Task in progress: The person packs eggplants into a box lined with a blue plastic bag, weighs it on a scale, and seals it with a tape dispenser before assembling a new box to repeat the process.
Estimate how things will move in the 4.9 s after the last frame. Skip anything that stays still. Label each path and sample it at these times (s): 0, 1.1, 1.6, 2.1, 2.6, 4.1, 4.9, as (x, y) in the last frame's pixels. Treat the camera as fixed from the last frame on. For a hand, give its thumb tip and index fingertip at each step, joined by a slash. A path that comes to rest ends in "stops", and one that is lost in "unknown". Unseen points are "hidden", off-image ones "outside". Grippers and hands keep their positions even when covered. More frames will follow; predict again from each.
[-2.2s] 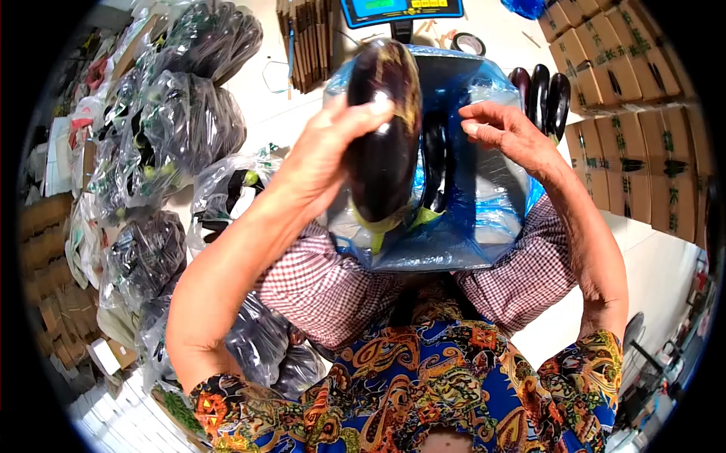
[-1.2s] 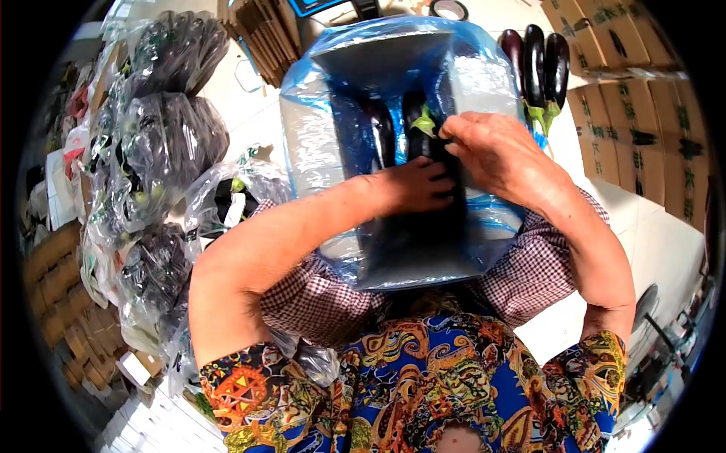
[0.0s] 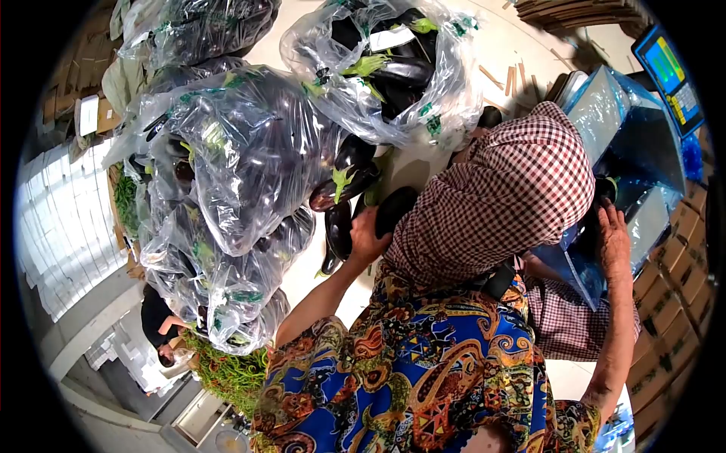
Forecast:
dark purple eggplant with long green stem: (395, 210) outside (623, 170) (582, 172) (578, 179) (578, 179) (566, 174)
plump glossy eggplant: (354, 156) hidden hidden hidden hidden (646, 163) (642, 149)
left hand: (388, 233)/(375, 207) (549, 104)/(522, 13) (608, 216)/(615, 225) (582, 183)/(595, 202) (365, 143)/(366, 140) (690, 201)/(652, 160) (679, 178)/(647, 146)
right hand: (608, 230)/(599, 204) (598, 227)/(598, 210) (588, 222)/(590, 216) (584, 225)/(586, 205) (588, 224)/(585, 199) (581, 205)/(588, 193) (582, 149)/(594, 142)

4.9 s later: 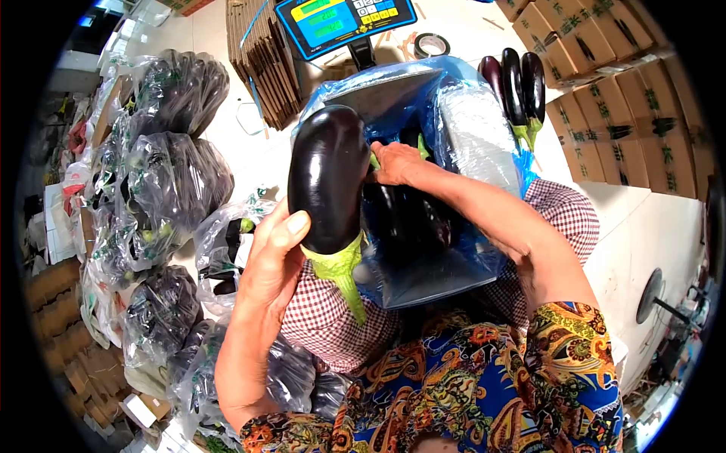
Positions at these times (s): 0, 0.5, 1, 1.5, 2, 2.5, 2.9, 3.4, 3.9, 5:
plump glossy eggplant: (329, 183) (392, 157) (401, 158) (410, 135) (417, 138) stops
reddish purple eggplant: hidden hidden hidden hidden (323, 343) (323, 343) (323, 343) (328, 341) (322, 336) (381, 174)
slender dark eggplant: (320, 376) (320, 376) (320, 376) (320, 376) (320, 376) (341, 367) (354, 370) (353, 374) hidden hidden
left hand: (304, 215)/(320, 185) (394, 160)/(384, 172) (409, 159)/(392, 171) (396, 146)/(383, 129) (279, 341)/(279, 334) (355, 364)/(339, 372) (366, 375)/(360, 377) (344, 361)/(323, 357) (332, 345)/(309, 331) (396, 208)/(416, 199)
right hand: (374, 179)/(380, 154) (434, 196)/(421, 180) (437, 190)/(436, 185) (432, 179)/(433, 167) (455, 166)/(451, 154) (450, 163)/(448, 149) (447, 163)/(459, 152) (445, 165)/(456, 155) (441, 173)/(454, 161) (451, 178)/(454, 173)

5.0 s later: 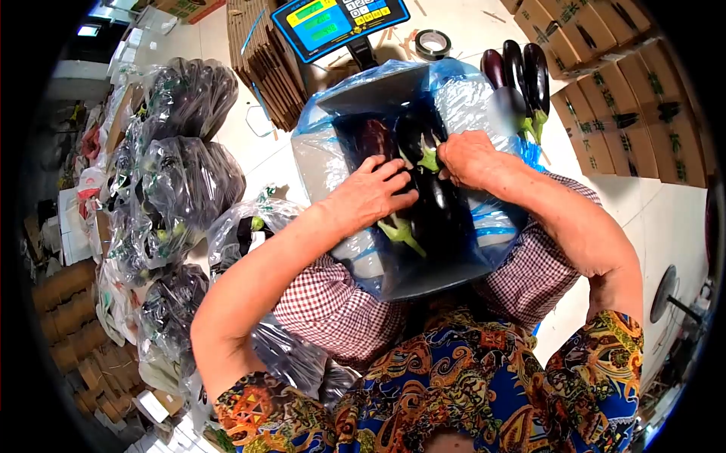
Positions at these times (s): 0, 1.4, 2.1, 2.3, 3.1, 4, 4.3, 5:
blue plastic liner bag: (408, 179) (408, 179) (408, 179) (408, 179) (408, 179) (408, 178) (399, 204) (400, 204)
left hand: (394, 201)/(414, 192) (387, 258)/(420, 227) (400, 168)/(420, 135) (413, 158)/(441, 140) (408, 161)/(432, 148) (312, 116)/(310, 122) (329, 196)/(337, 176) (379, 182)/(373, 179)
right hand: (450, 171)/(453, 166) (460, 169)/(470, 158) (454, 200)/(453, 203) (450, 205)/(450, 209) (437, 188)/(438, 185) (459, 100)/(456, 93) (470, 230)/(459, 211) (452, 232)/(446, 199)

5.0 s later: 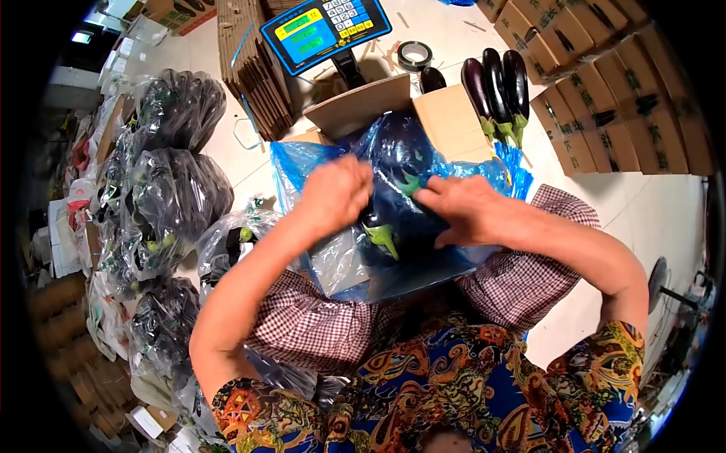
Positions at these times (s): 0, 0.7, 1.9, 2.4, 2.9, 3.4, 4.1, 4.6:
plump glossy eggplant: (403, 153) (403, 153) (399, 176) (411, 177) (416, 173) (422, 185) (418, 196) (425, 201)
reddish purple eggplant: (370, 193) (363, 182) (352, 172) (345, 177) (361, 184) (364, 201) (365, 185) (354, 178)
blue plastic liner bag: (386, 210) (388, 175) stops
left hand: (365, 188)/(359, 185) (369, 208)/(375, 195) (341, 190)/(355, 156) (340, 221)/(357, 178) (382, 245)/(392, 226) (356, 195)/(379, 179) (383, 220)/(390, 198) (371, 212)/(379, 180)
right hand: (437, 234)/(430, 202) (416, 157)/(428, 134) (417, 207)/(416, 159) (426, 214)/(431, 157) (431, 212)/(441, 155) (459, 223)/(434, 186) (429, 216)/(418, 203) (375, 209)/(360, 173)

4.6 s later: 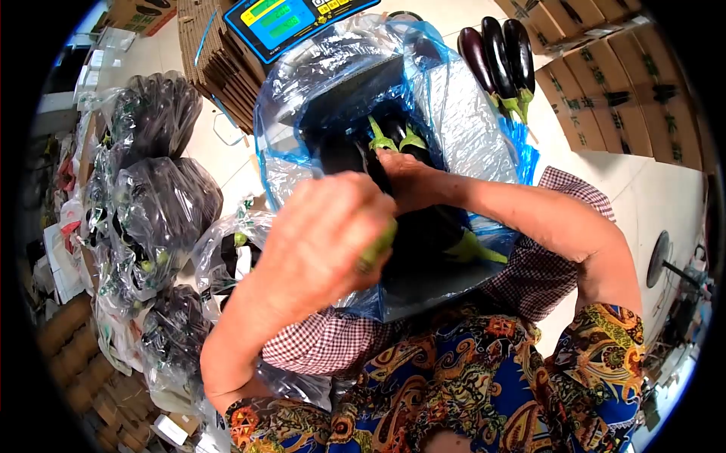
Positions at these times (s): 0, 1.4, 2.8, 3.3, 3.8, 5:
dark purple eggplant with long green stem: (391, 187) (398, 213) hidden hidden hidden hidden
plump glossy eggplant: (437, 229) (437, 229) (379, 161) (384, 157) (388, 160) (386, 148)
left hand: (380, 243)/(387, 210) (387, 275)/(394, 256) (395, 274)/(399, 245) (395, 268)/(397, 244) (399, 272)/(398, 251) (400, 246)/(408, 231)
right hand: (376, 209)/(355, 169) (379, 194)/(381, 187) (383, 151)/(394, 109) (375, 170)/(397, 121) (382, 180)/(370, 138) (385, 169)/(383, 124)

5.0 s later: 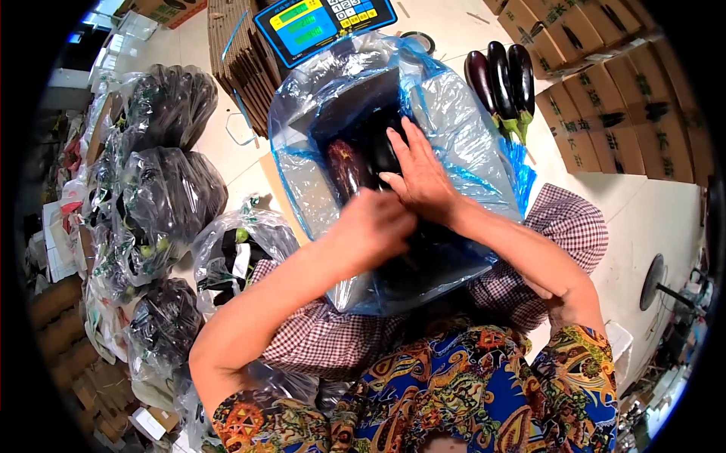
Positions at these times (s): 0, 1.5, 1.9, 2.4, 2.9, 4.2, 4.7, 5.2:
plump glossy eggplant: (392, 153) (420, 150) (420, 150) (420, 150) (420, 150) hidden hidden hidden
reddish purple eggplant: (357, 187) (379, 195) (379, 195) (379, 195) (379, 195) hidden hidden hidden
blue plastic liner bag: (391, 176) (416, 197) (432, 190) (414, 216) (420, 222) (394, 188) (406, 165) (398, 178)
left hand: (400, 244)/(408, 229) (351, 285)/(366, 276) (317, 222)/(321, 204) (377, 263)/(360, 243) (358, 271)/(352, 280) (369, 208)/(369, 206) (456, 206)/(450, 211) (441, 280)/(439, 279)
right hand: (390, 173)/(392, 131) (478, 231)/(481, 223) (492, 115)/(500, 120) (468, 221)/(481, 193) (488, 231)/(482, 240) (409, 203)/(406, 211) (424, 165)/(414, 168) (423, 224)/(421, 222)

